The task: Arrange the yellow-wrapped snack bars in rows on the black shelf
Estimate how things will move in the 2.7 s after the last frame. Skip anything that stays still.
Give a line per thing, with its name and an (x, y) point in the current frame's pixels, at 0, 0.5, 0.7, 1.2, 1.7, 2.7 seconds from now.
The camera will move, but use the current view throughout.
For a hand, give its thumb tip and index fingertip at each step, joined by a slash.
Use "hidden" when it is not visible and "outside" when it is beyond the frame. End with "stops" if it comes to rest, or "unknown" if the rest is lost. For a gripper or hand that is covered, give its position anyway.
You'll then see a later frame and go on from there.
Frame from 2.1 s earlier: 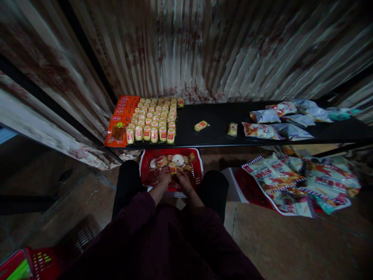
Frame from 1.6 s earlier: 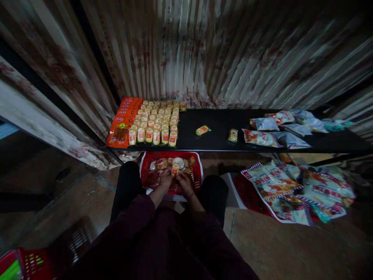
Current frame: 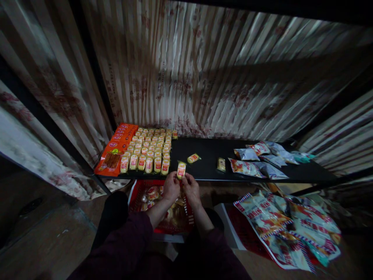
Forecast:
yellow-wrapped snack bar with red label: (181, 170) (180, 160) (180, 156) (180, 146) (180, 141) (177, 137)
left hand: (176, 180)/(178, 173) (179, 168)/(178, 162) (179, 164)/(178, 159) (181, 153)/(181, 152) (181, 146)/(183, 147) (182, 142)/(182, 139)
right hand: (183, 176)/(183, 174) (182, 166)/(182, 163) (182, 162)/(182, 159) (182, 153)/(181, 150) (181, 147)/(181, 144) (180, 143)/(178, 140)

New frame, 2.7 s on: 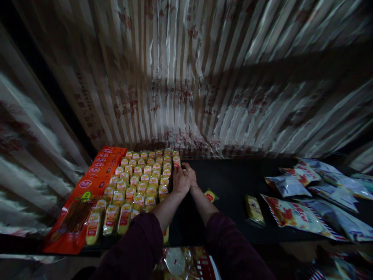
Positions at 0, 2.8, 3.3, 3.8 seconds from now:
left hand: (185, 170)/(185, 165) (181, 169)/(177, 163) (183, 174)/(183, 171) (190, 193)/(190, 189)
right hand: (181, 171)/(180, 165) (177, 164)/(175, 160) (181, 170)/(180, 164) (187, 189)/(182, 181)

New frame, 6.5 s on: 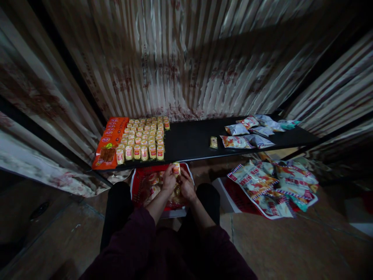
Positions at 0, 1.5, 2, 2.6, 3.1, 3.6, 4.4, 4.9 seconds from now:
yellow-wrapped snack bar with red label: (176, 169) (170, 183) (170, 183) (169, 182) (172, 183) (172, 180) (174, 180) (176, 178)
left hand: (178, 171)/(176, 163) (171, 182)/(170, 179) stops
right hand: (179, 176)/(179, 168) (174, 184)/(174, 178) (175, 183)/(173, 181) (173, 184)/(171, 181) (173, 185)/(173, 180) (176, 186)/(174, 180) (175, 184)/(174, 180) (178, 183)/(176, 179)

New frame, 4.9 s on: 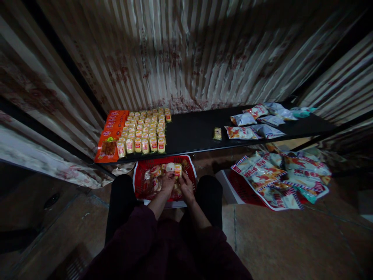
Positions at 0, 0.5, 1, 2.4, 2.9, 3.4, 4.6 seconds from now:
yellow-wrapped snack bar with red label: (178, 170) (181, 167) (183, 157) (177, 129) (173, 122) (171, 119) (170, 119)
left hand: (176, 178)/(175, 172) (178, 175)/(178, 170) (181, 166)/(181, 161) (177, 138)/(177, 132) (175, 126)/(177, 125) (183, 120)/(181, 117) (181, 122)/(182, 118)
right hand: (180, 175)/(178, 171) (182, 174)/(183, 167) (185, 164)/(186, 158) (179, 134)/(179, 132) (177, 127)/(175, 125) (174, 125)/(173, 122) (174, 125)/(173, 121)

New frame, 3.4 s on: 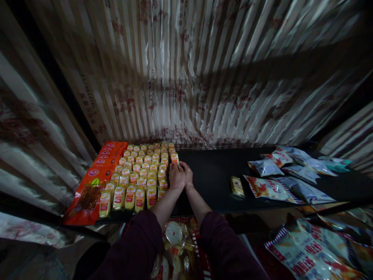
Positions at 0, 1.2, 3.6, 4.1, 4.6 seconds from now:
left hand: (190, 163)/(187, 158) (187, 164)/(187, 158) (182, 167)/(181, 161) (189, 166)/(185, 158) (189, 165)/(187, 157)

